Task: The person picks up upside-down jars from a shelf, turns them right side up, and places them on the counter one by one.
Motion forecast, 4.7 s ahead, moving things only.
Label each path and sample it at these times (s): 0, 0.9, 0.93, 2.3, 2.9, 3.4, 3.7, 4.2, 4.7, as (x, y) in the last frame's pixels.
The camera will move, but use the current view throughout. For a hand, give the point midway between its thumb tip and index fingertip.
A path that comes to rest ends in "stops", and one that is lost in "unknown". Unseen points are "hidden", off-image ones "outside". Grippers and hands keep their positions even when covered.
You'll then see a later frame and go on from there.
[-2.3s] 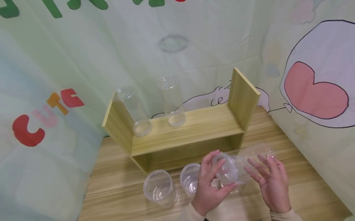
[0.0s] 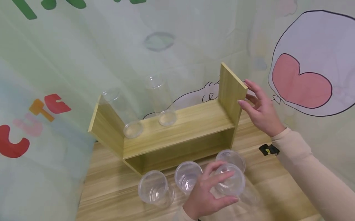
tall clear plastic jar with lid: (239, 187) (236, 191) (236, 191) (235, 196) stops
left hand: (228, 184) (236, 191) (236, 191) (236, 198) (236, 198) (217, 178) (201, 160) (172, 130) (153, 105)

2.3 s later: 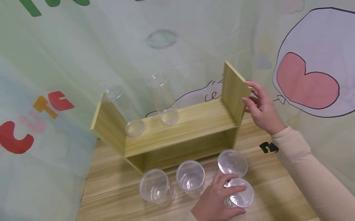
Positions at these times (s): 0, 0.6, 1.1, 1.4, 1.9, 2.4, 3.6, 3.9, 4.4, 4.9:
tall clear plastic jar with lid: (164, 99) (164, 99) (164, 99) (164, 99) (164, 99) (164, 99) (165, 101) (165, 100) (164, 106) (160, 113)
left hand: (238, 198) (238, 198) (219, 178) (203, 160) (175, 129) (156, 104) (157, 88) (156, 90) (152, 95) (146, 103)

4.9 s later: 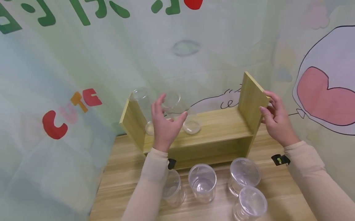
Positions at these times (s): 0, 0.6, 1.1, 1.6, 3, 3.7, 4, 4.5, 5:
tall clear plastic jar with lid: (181, 114) (182, 122) (182, 130) (181, 136) (179, 151) (182, 155) (184, 155) (187, 155) (193, 156)
left hand: (170, 103) (166, 114) (163, 123) (157, 130) (151, 146) (155, 150) (157, 151) (161, 153) (161, 151)
right hand: (254, 99) (254, 99) (254, 100) (253, 100) (252, 112) (214, 143) (207, 147) (205, 153) (211, 151)

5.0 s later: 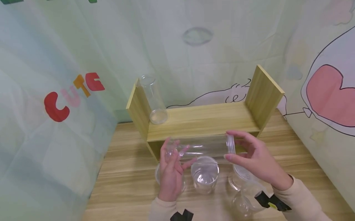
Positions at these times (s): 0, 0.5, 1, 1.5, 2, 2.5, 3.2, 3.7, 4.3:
tall clear plastic jar with lid: (200, 149) (204, 160) (207, 170) (213, 180) (220, 190) (221, 198) (221, 201) (220, 203) (219, 199)
left hand: (168, 142) (155, 135) (133, 117) (130, 110) (133, 111) stops
right hand: (220, 144) (220, 152) (220, 159) (217, 168) (214, 178) (211, 190) (208, 197) (204, 200) (204, 185)

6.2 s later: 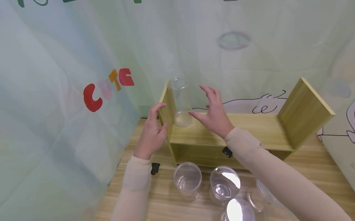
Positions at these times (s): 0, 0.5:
right hand: (188, 99) (171, 90)

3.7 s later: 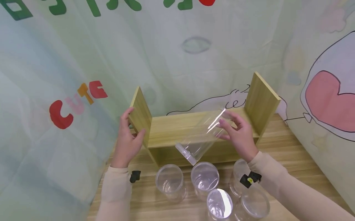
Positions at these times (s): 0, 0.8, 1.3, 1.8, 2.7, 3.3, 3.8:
tall clear plastic jar with lid: (204, 135) (207, 142) (208, 144) (205, 151) (194, 158) (179, 162) (172, 165)
left hand: (133, 118) (134, 136) (158, 157) (181, 166) (176, 170) (159, 169) (149, 170)
right hand: (214, 116) (217, 122) (219, 123) (213, 129) (208, 136) (248, 114) (268, 98)

